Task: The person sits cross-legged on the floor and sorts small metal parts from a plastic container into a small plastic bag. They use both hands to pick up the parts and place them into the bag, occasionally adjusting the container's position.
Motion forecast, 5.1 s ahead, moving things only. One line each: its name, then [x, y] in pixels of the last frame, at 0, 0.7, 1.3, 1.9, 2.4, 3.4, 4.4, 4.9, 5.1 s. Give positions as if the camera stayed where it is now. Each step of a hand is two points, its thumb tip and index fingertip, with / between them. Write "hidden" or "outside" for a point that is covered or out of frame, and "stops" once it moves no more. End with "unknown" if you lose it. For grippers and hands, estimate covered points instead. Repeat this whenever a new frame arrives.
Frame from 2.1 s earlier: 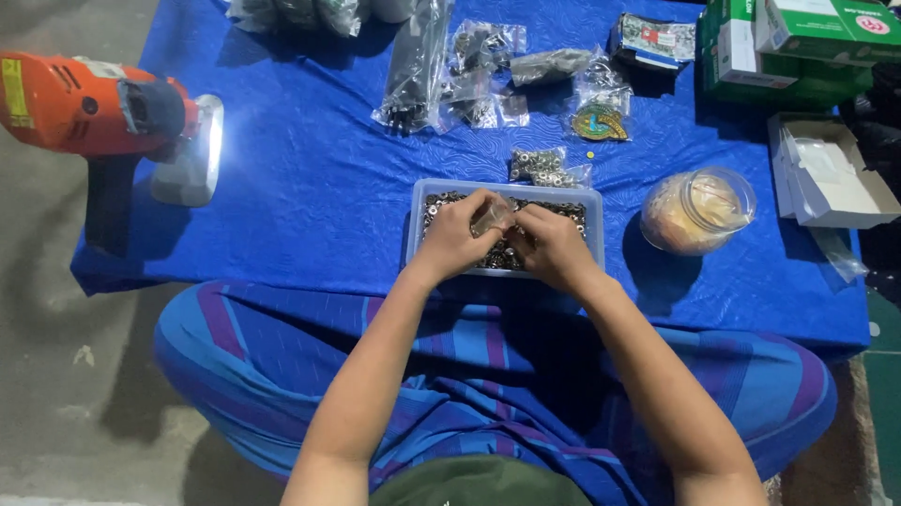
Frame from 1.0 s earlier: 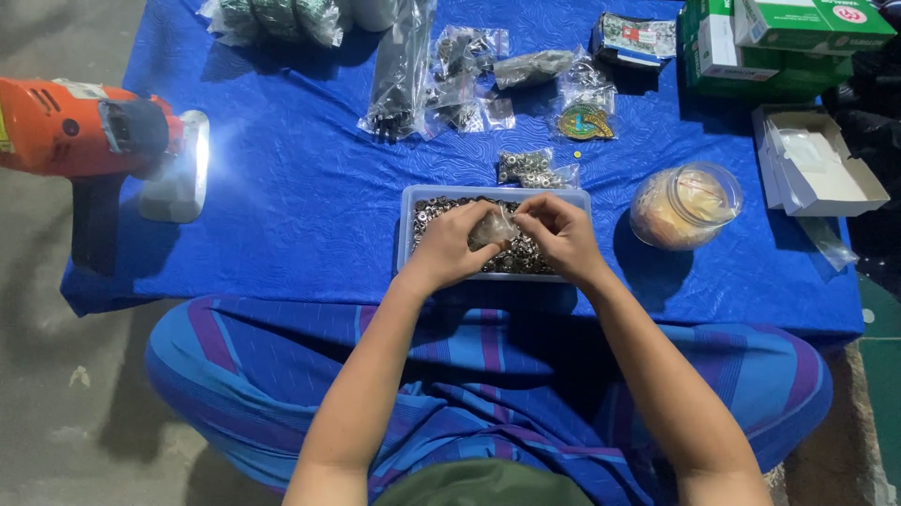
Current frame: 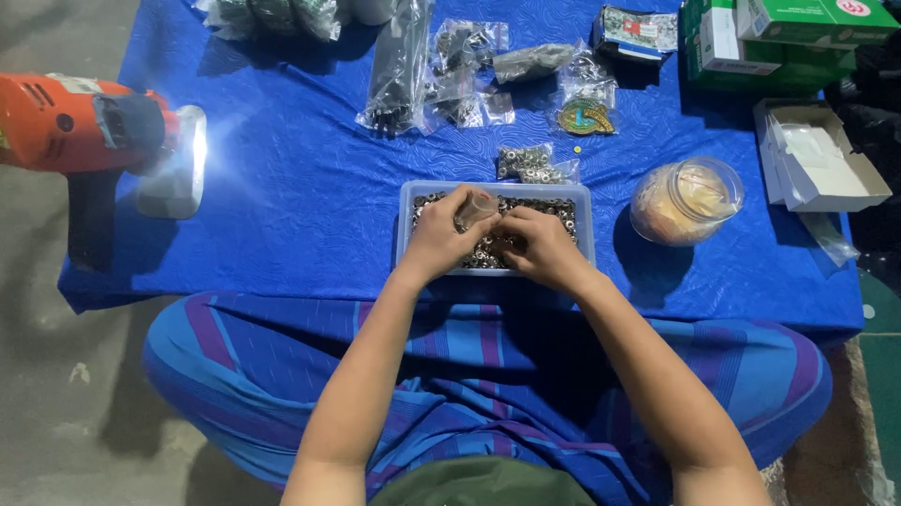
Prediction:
small clear plastic bag: [476, 211] [480, 215] [484, 217] [488, 230] [483, 214] [487, 218] stops
left hand: [499, 222]/[489, 203] [500, 229]/[493, 208] [502, 232]/[490, 210] [500, 246]/[504, 215] [503, 231]/[492, 202] [501, 236]/[491, 211] [499, 245]/[494, 217] stops
right hand: [497, 247]/[493, 238] [510, 225]/[511, 206] [513, 220]/[513, 208] [503, 221]/[499, 219] [507, 236]/[506, 224] [516, 231]/[519, 227] [511, 217]/[514, 209] [512, 225]/[521, 201] [512, 221]/[518, 211]

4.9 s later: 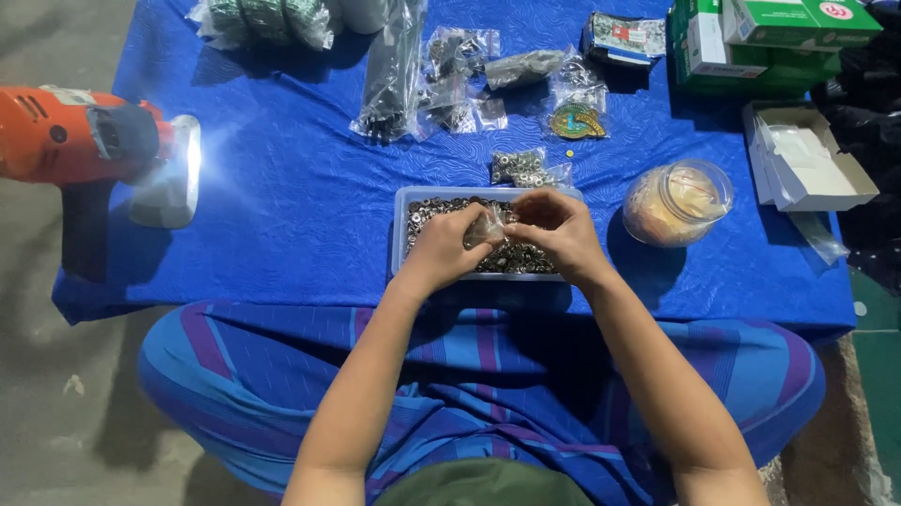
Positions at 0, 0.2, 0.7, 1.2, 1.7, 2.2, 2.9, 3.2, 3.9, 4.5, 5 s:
left hand: [491, 251]/[492, 222] [492, 251]/[490, 220] [492, 250]/[487, 217] [498, 246]/[487, 226] [496, 247]/[499, 226] [494, 256]/[493, 235] [498, 227]/[476, 224] [486, 239]/[481, 218] stops
right hand: [505, 229]/[514, 205] [505, 225]/[511, 216] [511, 216]/[515, 204] [504, 229]/[511, 209] [496, 240]/[499, 224] [497, 245]/[499, 233] [516, 225]/[512, 212] [512, 216]/[526, 199] [497, 241]/[500, 227] [516, 236]/[507, 229] [518, 234]/[511, 222]

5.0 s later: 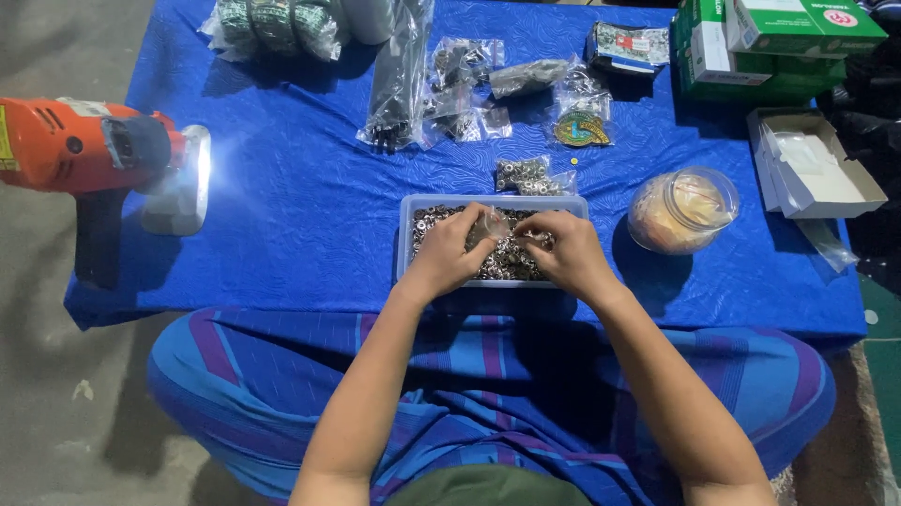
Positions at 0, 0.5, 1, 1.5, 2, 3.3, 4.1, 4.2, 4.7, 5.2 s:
left hand: [495, 242]/[494, 223] [498, 250]/[494, 224] [502, 257]/[499, 227] [499, 246]/[496, 224] [500, 245]/[494, 225] [500, 263]/[503, 232] [507, 238]/[497, 226] [512, 245]/[499, 229] [503, 256]/[501, 228] [502, 232]/[494, 218]
right hand: [523, 241]/[516, 230] [604, 188]/[600, 178] [515, 226]/[512, 214] [522, 220]/[517, 215] [508, 261]/[497, 256] [502, 243]/[498, 237] [516, 230]/[515, 222] [518, 220]/[515, 207] [510, 226]/[503, 219] [518, 221]/[520, 213]

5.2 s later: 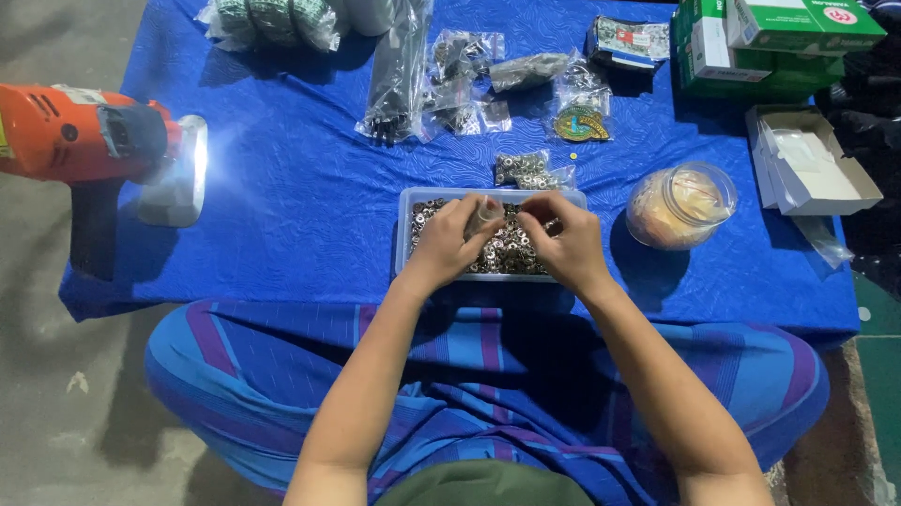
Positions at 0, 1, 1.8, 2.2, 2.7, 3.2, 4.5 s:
left hand: [501, 225]/[493, 211] [500, 232]/[491, 213] [499, 237]/[492, 215] [500, 236]/[492, 215] [498, 237]/[492, 218] [500, 240]/[491, 217] [502, 248]/[499, 220]
right hand: [517, 215]/[520, 207] [500, 245]/[506, 239] [510, 233]/[502, 217] [503, 237]/[511, 225] [498, 252]/[499, 245] [504, 254]/[505, 244] [510, 223]/[507, 214]

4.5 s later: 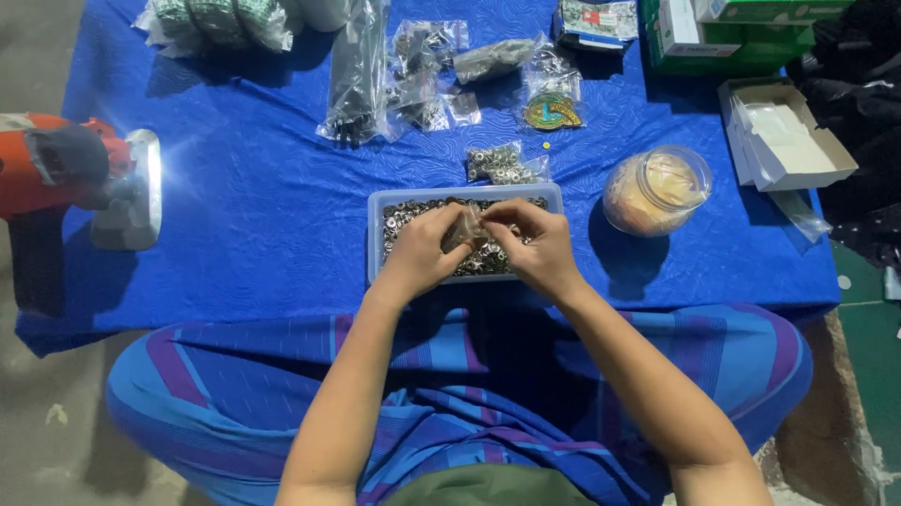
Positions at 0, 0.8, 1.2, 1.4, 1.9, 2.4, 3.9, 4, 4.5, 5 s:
left hand: [477, 248]/[472, 219] [480, 239]/[467, 218] [477, 234]/[460, 217] [478, 235]/[458, 220] [482, 239]/[463, 221] [476, 234]/[459, 220] [472, 232]/[454, 218] stops
right hand: [482, 223]/[478, 215] [473, 254]/[477, 241] [486, 243]/[478, 237] [484, 239]/[481, 234] [487, 236]/[484, 225] [494, 233]/[484, 225] [503, 226]/[493, 218] [502, 226]/[493, 219] [494, 229]/[493, 224] [502, 225]/[493, 219]

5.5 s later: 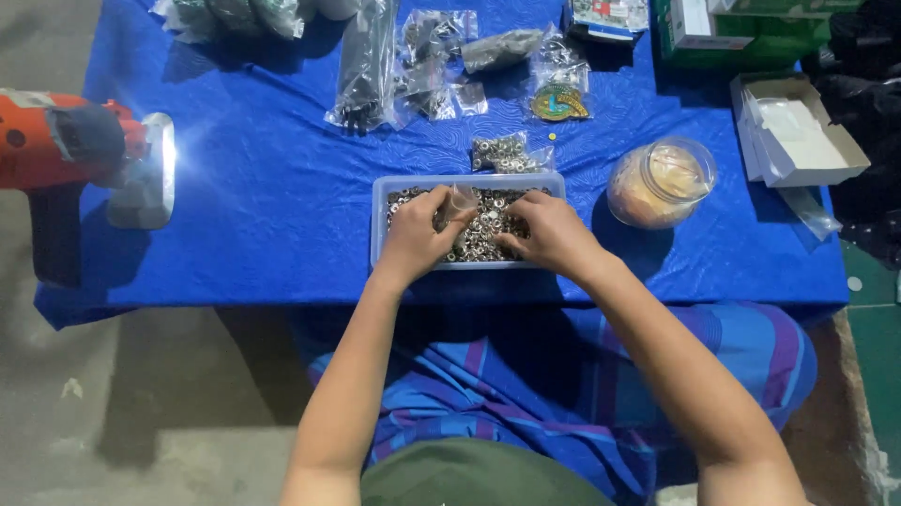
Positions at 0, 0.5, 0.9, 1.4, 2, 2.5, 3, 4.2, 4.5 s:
small clear plastic bag: [455, 208] [460, 207] [459, 206] [461, 208] [459, 209] [462, 209] [465, 223] [561, 190] [540, 190]
left hand: [476, 215]/[458, 208] [479, 219]/[461, 209] [480, 218]/[462, 209] [481, 221]/[463, 208] [479, 221]/[463, 207] [480, 222]/[464, 207] [481, 237]/[478, 210] [537, 236]/[524, 231] [506, 226]/[511, 220]
right hand: [505, 233]/[506, 213] [504, 223]/[494, 213] [502, 208]/[492, 205] [501, 208]/[495, 205] [507, 213]/[503, 206] [500, 205]/[500, 197] [485, 208]/[480, 205] [552, 203]/[545, 169] [537, 199]/[526, 185]

